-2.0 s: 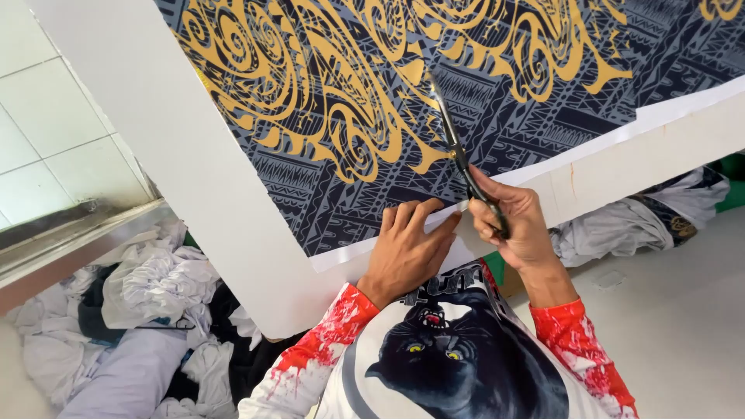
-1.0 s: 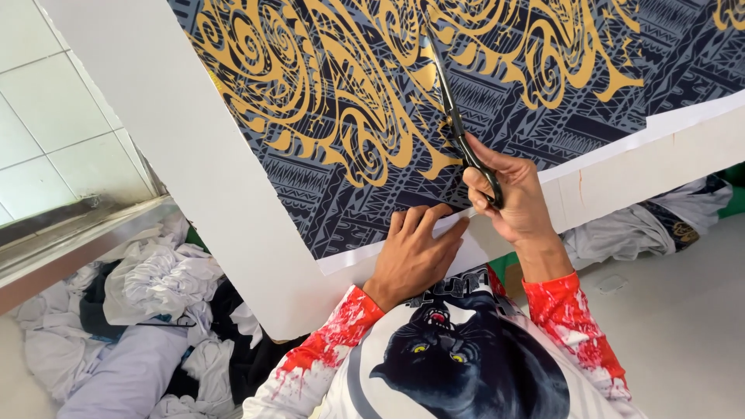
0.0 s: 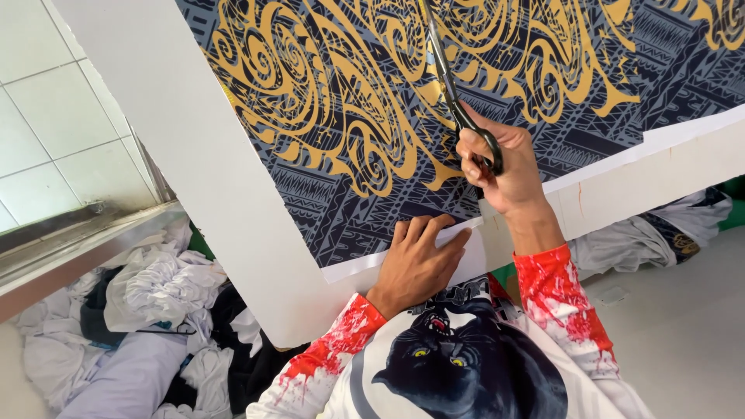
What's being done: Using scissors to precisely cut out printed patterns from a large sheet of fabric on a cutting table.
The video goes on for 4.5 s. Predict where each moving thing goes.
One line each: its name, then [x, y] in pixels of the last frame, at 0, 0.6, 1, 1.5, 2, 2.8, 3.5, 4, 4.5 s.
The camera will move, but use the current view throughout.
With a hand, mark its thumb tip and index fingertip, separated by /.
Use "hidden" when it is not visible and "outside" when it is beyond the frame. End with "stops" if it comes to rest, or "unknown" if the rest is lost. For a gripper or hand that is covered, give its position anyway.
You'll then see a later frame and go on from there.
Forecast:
black-handled tailor's scissors: [454, 102] [447, 78] [444, 63] [438, 46] [431, 27] outside outside outside outside
right hand: [465, 135]/[460, 109] [457, 105]/[449, 83] [459, 94]/[450, 81] [452, 77]/[441, 49] [436, 55]/[432, 22] outside outside outside outside

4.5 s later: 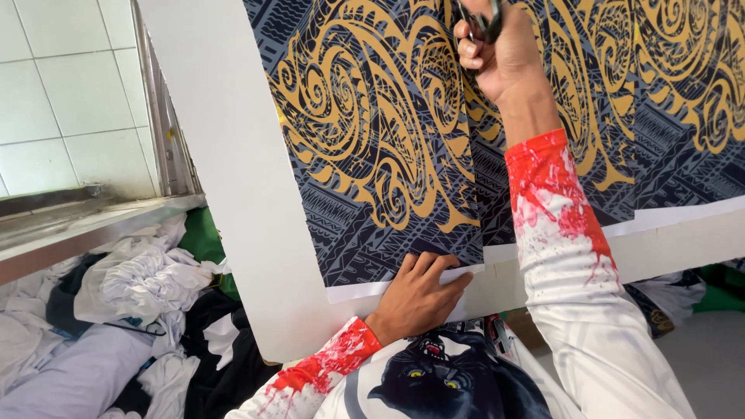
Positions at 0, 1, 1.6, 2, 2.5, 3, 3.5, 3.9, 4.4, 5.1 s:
black-handled tailor's scissors: [480, 14] outside outside outside outside outside [442, 88] [542, 273] [560, 337] [572, 296]
navy and gold printed fabric panel: [372, 130] [372, 130] [372, 130] [372, 130] [372, 130] [372, 130] [353, 138] [363, 209] [286, 163] [186, 191]
left hand: [460, 288]/[467, 275] [459, 288]/[466, 274] [456, 287]/[462, 277] [456, 292]/[461, 280] [457, 291]/[462, 280] [451, 293]/[457, 283] [403, 283]/[405, 283] [326, 207]/[335, 203] [327, 227]/[305, 191] [449, 261]/[453, 260]
right hand: outside outside outside outside outside outside [459, 116]/[434, 86] [519, 307]/[546, 281] [546, 360]/[556, 343] [554, 319]/[575, 290]

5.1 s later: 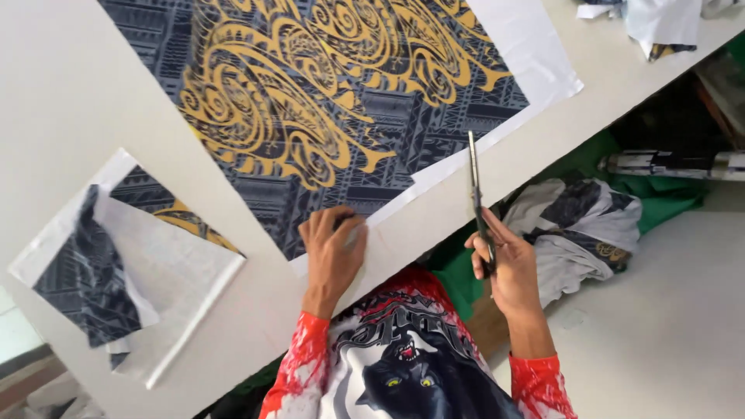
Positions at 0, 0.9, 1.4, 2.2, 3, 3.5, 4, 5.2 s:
black-handled tailor's scissors: [480, 215] [456, 244] [447, 231] [439, 222] [428, 198] [418, 183] [410, 170] [388, 137]
left hand: [362, 228]/[362, 225] [393, 219]/[395, 191] [408, 215]/[408, 195] [407, 212]/[409, 197] [403, 209]/[406, 195] [400, 207]/[403, 196] stops
right hand: [473, 242]/[482, 210] [471, 284]/[465, 251] [461, 267]/[456, 234] [453, 260]/[448, 230] [449, 235]/[441, 209] [438, 219]/[431, 194] [427, 203]/[420, 178] [399, 160]/[394, 140]

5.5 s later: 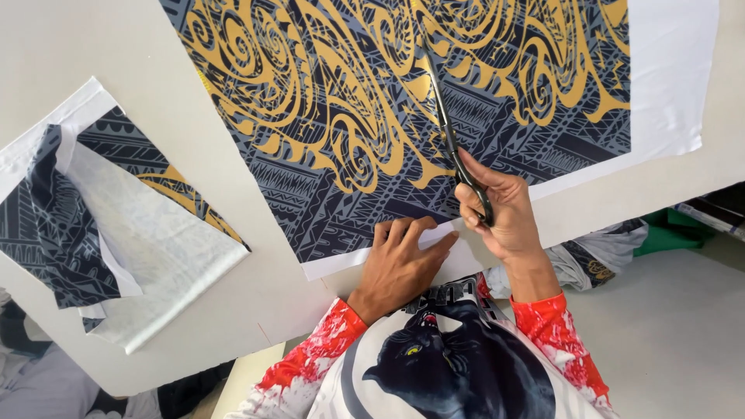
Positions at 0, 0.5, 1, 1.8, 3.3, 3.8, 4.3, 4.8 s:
black-handled tailor's scissors: [453, 148] [448, 129] [442, 100] [435, 75] [420, 8] outside outside outside
right hand: [457, 192]/[458, 157] [454, 169]/[453, 133] [451, 134]/[446, 104] [439, 107]/[438, 76] [436, 27]/[421, 25] [412, 6]/outside outside outside

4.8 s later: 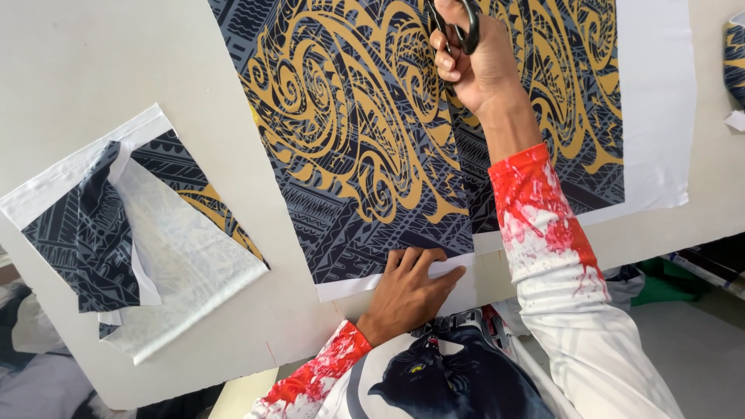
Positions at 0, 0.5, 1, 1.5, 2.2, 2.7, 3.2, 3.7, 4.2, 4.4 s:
black-handled tailor's scissors: [454, 19] [458, 11] [449, 3] outside outside outside outside [432, 38] [547, 226] [585, 270]
navy and gold printed fabric panel: [353, 128] [353, 128] [353, 128] [353, 128] [353, 128] [353, 128] [353, 128] [353, 128] [202, 145] [99, 192]
left hand: [448, 278]/[461, 269] [449, 279]/[461, 269] [450, 278]/[459, 269] [448, 280]/[458, 270] [449, 281]/[458, 270] [449, 283]/[458, 272] [448, 285]/[457, 272] [407, 255]/[379, 226] [104, 310]/[63, 322] outside
right hand: [436, 5]/[441, 23] outside/[453, 6] outside outside outside outside outside [450, 61]/[423, 42] [535, 263]/[549, 239] [570, 290]/[586, 268]

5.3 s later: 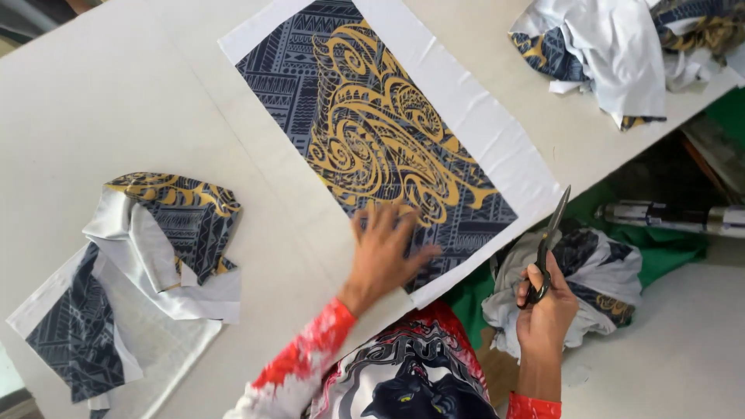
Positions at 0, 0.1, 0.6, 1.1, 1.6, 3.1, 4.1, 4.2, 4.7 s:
black-handled tailor's scissors: [544, 248] [553, 221] [592, 158] [572, 134] [549, 140] [544, 225] [550, 230] [546, 223] [544, 213]
navy and gold fabric panel with wide white margin: [390, 145] [390, 145] [388, 164] [391, 143] [373, 127] [404, 134] stops
left hand: [439, 249]/[417, 207] [421, 153]/[408, 130] outside outside [296, 8]/outside [509, 216]/[516, 200] stops
right hand: [530, 267]/[552, 253] [540, 243]/[561, 229] [591, 194]/[599, 170] [579, 167]/[581, 141] [556, 179]/[561, 149] [560, 263]/[553, 228] [570, 267]/[564, 233] [565, 260]/[560, 228] [557, 244]/[554, 213]

